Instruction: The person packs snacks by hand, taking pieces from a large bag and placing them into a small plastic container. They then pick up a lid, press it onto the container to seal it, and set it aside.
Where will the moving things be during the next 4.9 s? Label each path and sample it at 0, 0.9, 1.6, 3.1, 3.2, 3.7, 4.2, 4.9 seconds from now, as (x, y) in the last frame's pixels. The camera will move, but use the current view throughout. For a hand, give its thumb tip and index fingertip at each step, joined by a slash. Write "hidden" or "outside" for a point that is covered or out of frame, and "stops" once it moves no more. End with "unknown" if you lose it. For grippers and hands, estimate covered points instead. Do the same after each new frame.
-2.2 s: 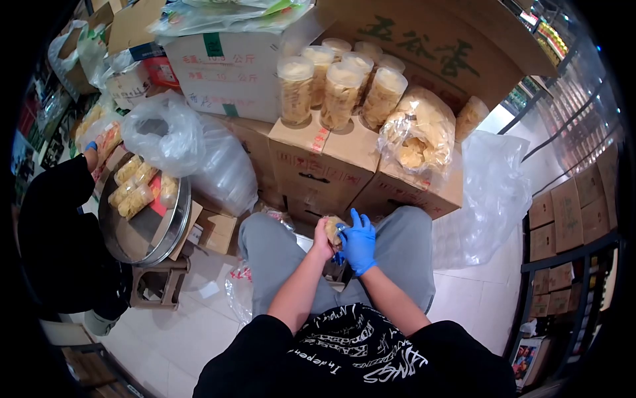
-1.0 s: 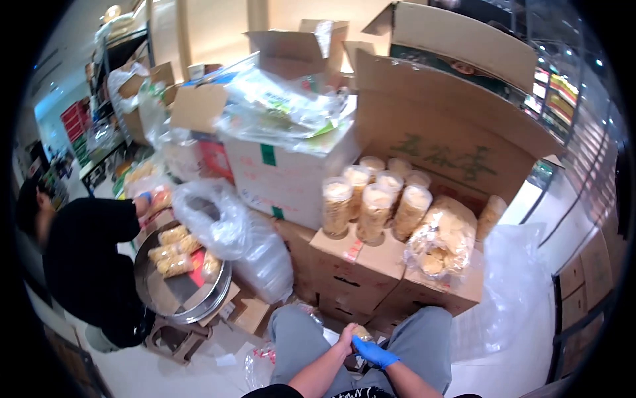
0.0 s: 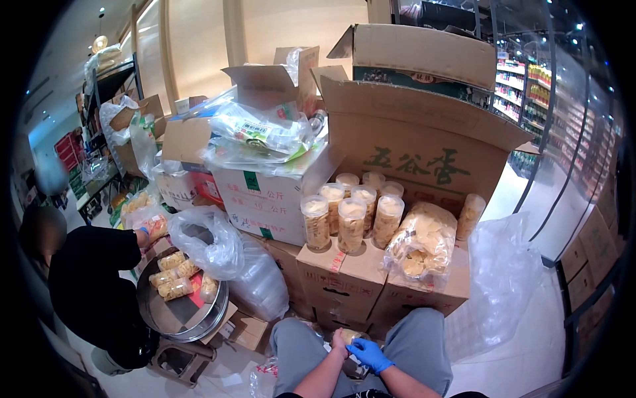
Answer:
clear plastic snack container: (349, 338) (362, 339) (359, 341) (356, 340) (355, 339) (355, 339) (358, 336) (357, 334)
left hand: (342, 325)/(349, 327) (356, 327)/(358, 331) (352, 330)/(349, 336) (346, 328)/(352, 332) (350, 328)/(354, 332) (349, 327)/(354, 330) (350, 325)/(354, 330) (348, 323)/(333, 327)
right hand: (348, 347)/(352, 341) (343, 350)/(353, 349) (344, 346)/(345, 342) (344, 356)/(353, 344) (343, 356)/(351, 345) (347, 343)/(352, 341) (353, 340)/(352, 342) (366, 334)/(363, 338)

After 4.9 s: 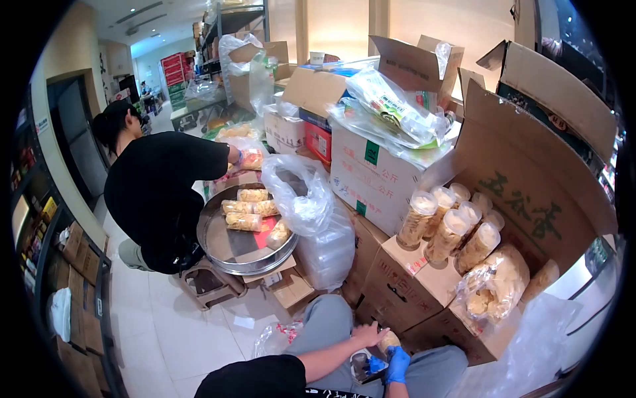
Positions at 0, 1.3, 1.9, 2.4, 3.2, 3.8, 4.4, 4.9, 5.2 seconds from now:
left hand: (388, 327)/(372, 324) (386, 328)/(386, 340) (386, 326)/(390, 336) (385, 335)/(385, 341) (382, 322)/(391, 329) (383, 321)/(393, 328) (387, 321)/(396, 328) stops
right hand: (395, 346)/(390, 347) (393, 349)/(388, 349) (383, 345)/(381, 345) (383, 341)/(382, 340) (479, 313)/(486, 306) (474, 303)/(481, 292) (477, 302)/(480, 294) (481, 300)/(485, 296) (489, 298)/(494, 296)

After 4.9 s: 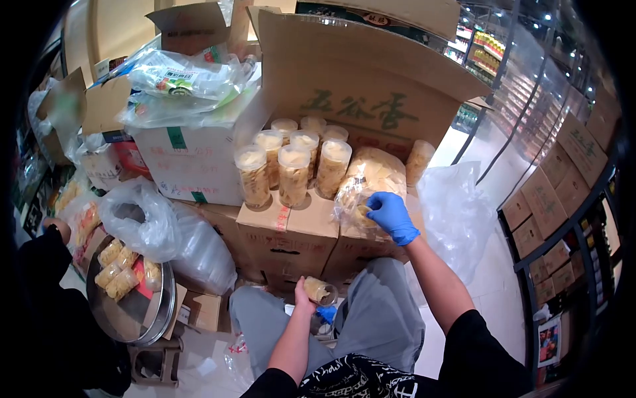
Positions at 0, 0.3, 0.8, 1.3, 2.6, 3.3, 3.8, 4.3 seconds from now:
clear plastic snack container: (319, 292) (315, 290) (313, 288) (316, 291) (318, 293) (315, 296) (320, 296) (307, 306)
yellow snack chips: (364, 210) (369, 203) (320, 281) (319, 294) hidden hidden hidden hidden
left hand: (302, 275)/(314, 275) (296, 276)/(310, 274) (293, 277)/(310, 273) (295, 280)/(309, 278) (304, 281)/(318, 280) (297, 285)/(309, 283) (303, 285)/(314, 285) (295, 291)/(304, 293)
right hand: (369, 212)/(370, 206) (376, 206)/(379, 201) (329, 282)/(331, 276) (321, 296)/(322, 291) (324, 296)/(326, 287) (319, 305)/(318, 299) (318, 309)/(318, 303) (310, 314)/(306, 312)

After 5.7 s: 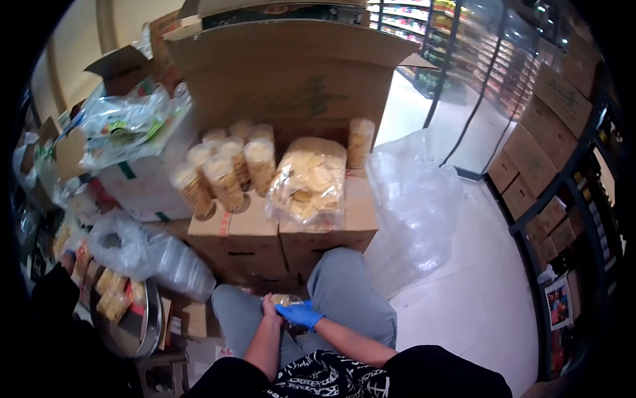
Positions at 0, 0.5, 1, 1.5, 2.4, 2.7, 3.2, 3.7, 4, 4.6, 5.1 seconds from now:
clear plastic snack container: (285, 301) (281, 300) (286, 297) (287, 291) (278, 297) (283, 295) (285, 293) (290, 291) (290, 292) (282, 291) (275, 288)
yellow snack chips: hidden hidden hidden hidden hidden hidden hidden hidden (286, 197) (307, 200) (270, 277)
left hand: (269, 290)/(283, 290) (262, 288)/(278, 286) (268, 284)/(281, 281) (269, 276)/(281, 275) (257, 286)/(270, 283) (263, 282)/(277, 279) (269, 278)/(281, 278) (275, 275)/(286, 275) (274, 276)/(287, 276) (263, 279)/(278, 275) (254, 283)/(268, 275)
right hand: (276, 306)/(278, 309) (291, 287)/(291, 279) (291, 218)/(289, 207) (291, 205)/(288, 189) (297, 201)/(292, 192) (296, 198)/(290, 183) (301, 203)/(296, 192) (305, 207)/(300, 194) (303, 210)/(294, 196) (315, 206)/(319, 198) (281, 277)/(280, 270)

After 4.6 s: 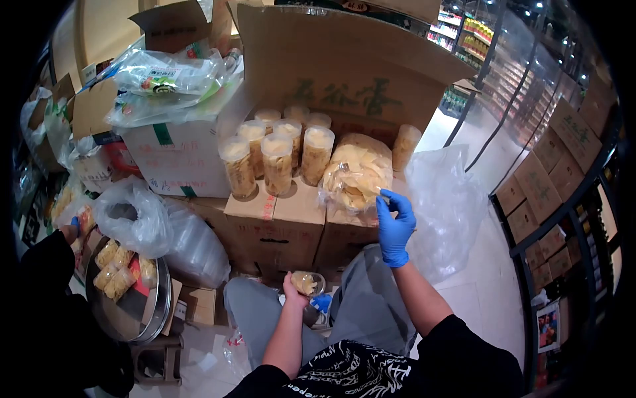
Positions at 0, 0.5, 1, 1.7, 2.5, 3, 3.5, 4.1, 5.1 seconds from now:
clear plastic snack container: (307, 284) (302, 279) (301, 279) (300, 268) (309, 287) (303, 292) (306, 286) stops
yellow snack chips: (374, 191) (318, 265) (299, 276) hidden hidden hidden hidden hidden hidden
left hand: (289, 270)/(304, 267) (281, 272)/(296, 265) (281, 272)/(296, 266) (287, 268)/(302, 265) (294, 276)/(303, 277) (291, 280)/(301, 281) (293, 276)/(305, 274) (283, 276)/(298, 272) (288, 275)/(296, 276)
right hand: (380, 198)/(386, 190) (330, 266)/(330, 259) (308, 285)/(305, 279) (309, 284)/(314, 285) (308, 291)/(316, 287) (306, 293)/(314, 291) (306, 294)/(314, 292) (306, 290)/(303, 288) (306, 294)/(301, 289)

